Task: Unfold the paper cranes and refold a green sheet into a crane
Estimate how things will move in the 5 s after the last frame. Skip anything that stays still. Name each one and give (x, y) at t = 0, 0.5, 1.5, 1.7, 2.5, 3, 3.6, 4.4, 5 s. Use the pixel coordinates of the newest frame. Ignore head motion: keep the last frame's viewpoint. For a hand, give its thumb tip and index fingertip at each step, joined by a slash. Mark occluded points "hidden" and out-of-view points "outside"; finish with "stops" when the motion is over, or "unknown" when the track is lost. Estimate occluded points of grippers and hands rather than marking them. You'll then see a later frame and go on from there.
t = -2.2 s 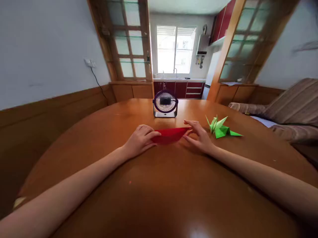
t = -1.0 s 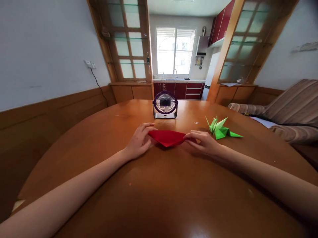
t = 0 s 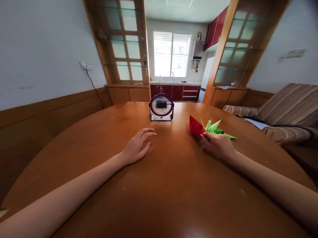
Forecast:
red origami paper: (197, 128) (195, 127) (192, 129) (193, 128) (174, 138) (169, 131) (176, 136) (173, 140) (187, 130)
left hand: (149, 143)/(156, 136) (150, 143)/(157, 136) (150, 143)/(157, 137) (150, 143)/(157, 136) (167, 145)/(172, 133) (165, 141)/(166, 126) (167, 145)/(173, 131) (163, 145)/(172, 138) (164, 148)/(172, 142)
right hand: (202, 135)/(204, 138) (202, 134)/(204, 139) (202, 135)/(202, 134) (203, 135)/(201, 135) (194, 128)/(186, 126) (170, 139)/(169, 131) (174, 146)/(171, 138) (186, 149)/(182, 138) (199, 138)/(194, 138)

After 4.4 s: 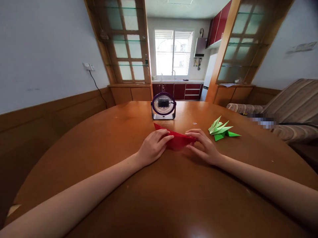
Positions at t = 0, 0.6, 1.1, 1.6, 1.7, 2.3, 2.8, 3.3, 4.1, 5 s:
red origami paper: (175, 139) (190, 129) (200, 127) (204, 126) (204, 126) (204, 124) (207, 128) (207, 128) (188, 124) (162, 124)
left hand: (166, 143)/(174, 137) (167, 146)/(175, 141) (167, 146)/(175, 141) (167, 146)/(175, 141) (167, 146)/(175, 141) (160, 134)/(164, 129) (159, 152)/(162, 150) (158, 165)/(164, 155) (168, 145)/(170, 145) (161, 132)/(162, 134)
right hand: (189, 148)/(185, 136) (202, 137)/(197, 137) (207, 132)/(206, 133) (209, 132)/(208, 133) (209, 132)/(208, 133) (205, 133)/(203, 131) (168, 153)/(162, 150) (169, 157)/(162, 152) (195, 135)/(192, 135) (170, 135)/(169, 137)

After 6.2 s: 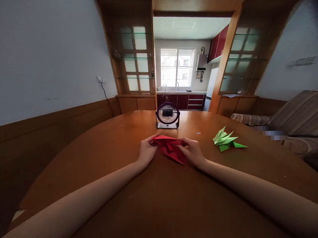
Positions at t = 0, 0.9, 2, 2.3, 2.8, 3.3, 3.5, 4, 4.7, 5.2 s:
red origami paper: (169, 147) (169, 142) (167, 147) (166, 147) (164, 144) (159, 149) (162, 153) (161, 164) (156, 159) (136, 156)
left hand: (164, 144)/(162, 135) (163, 134)/(162, 131) (166, 143)/(162, 137) (161, 137)/(159, 132) (151, 141)/(154, 135) (151, 143)/(149, 130) (158, 149)/(159, 147) (167, 168)/(171, 147) (140, 166)/(152, 145) (122, 162)/(135, 142)
right hand: (177, 145)/(174, 143) (177, 140)/(174, 142) (178, 141)/(177, 144) (176, 141)/(177, 145) (183, 135)/(184, 139) (179, 144)/(182, 141) (180, 148)/(181, 147) (175, 160)/(174, 155) (181, 162)/(174, 144) (195, 160)/(183, 150)

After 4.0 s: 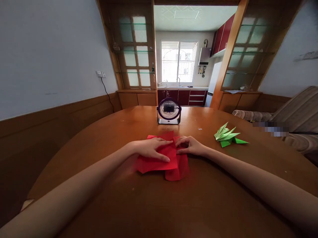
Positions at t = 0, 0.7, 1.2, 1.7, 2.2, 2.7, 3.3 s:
red origami paper: (163, 157) (158, 152) (138, 150) (130, 149) (124, 145) stops
light green paper crane: (225, 134) (225, 134) (225, 134) (211, 131) (176, 139) (180, 145) (176, 142)
left hand: (168, 162)/(173, 142) (142, 160)/(153, 140) (124, 156)/(136, 137) (150, 139)/(153, 127) (172, 138)/(169, 139) (176, 151)/(176, 133) (174, 142)/(175, 138)
right hand: (176, 154)/(175, 150) (183, 156)/(175, 139) (196, 155)/(185, 144) (213, 132)/(212, 132) (179, 133)/(177, 136) (179, 137)/(178, 139) (180, 137)/(181, 132)

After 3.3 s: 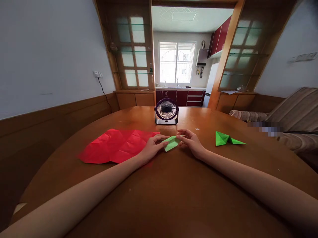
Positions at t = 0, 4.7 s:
light green paper crane: (171, 143) (167, 133)
left hand: (170, 142)/(172, 139) (163, 136)/(162, 134)
right hand: (176, 138)/(178, 133) (190, 125)/(185, 119)

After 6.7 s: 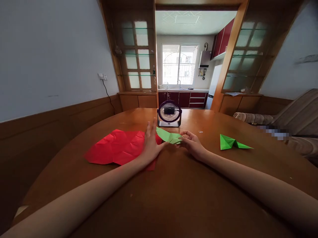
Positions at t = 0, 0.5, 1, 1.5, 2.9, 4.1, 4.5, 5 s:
light green paper crane: (169, 137) (170, 137) (173, 136) (169, 138) (173, 148) (180, 134) (179, 138) (181, 138)
left hand: (169, 142)/(159, 121) (168, 135)/(167, 134) (175, 142)/(169, 135) (169, 135)/(166, 135) (175, 141)/(173, 144) (169, 143)/(176, 140) (172, 143)/(177, 135) (174, 144)/(177, 136)
right hand: (179, 138)/(180, 135) (178, 142)/(178, 138) (175, 146)/(180, 145) (176, 146)/(175, 140) (176, 147)/(173, 147) (177, 141)/(178, 139) (177, 142)/(177, 145) (179, 147)/(181, 147)

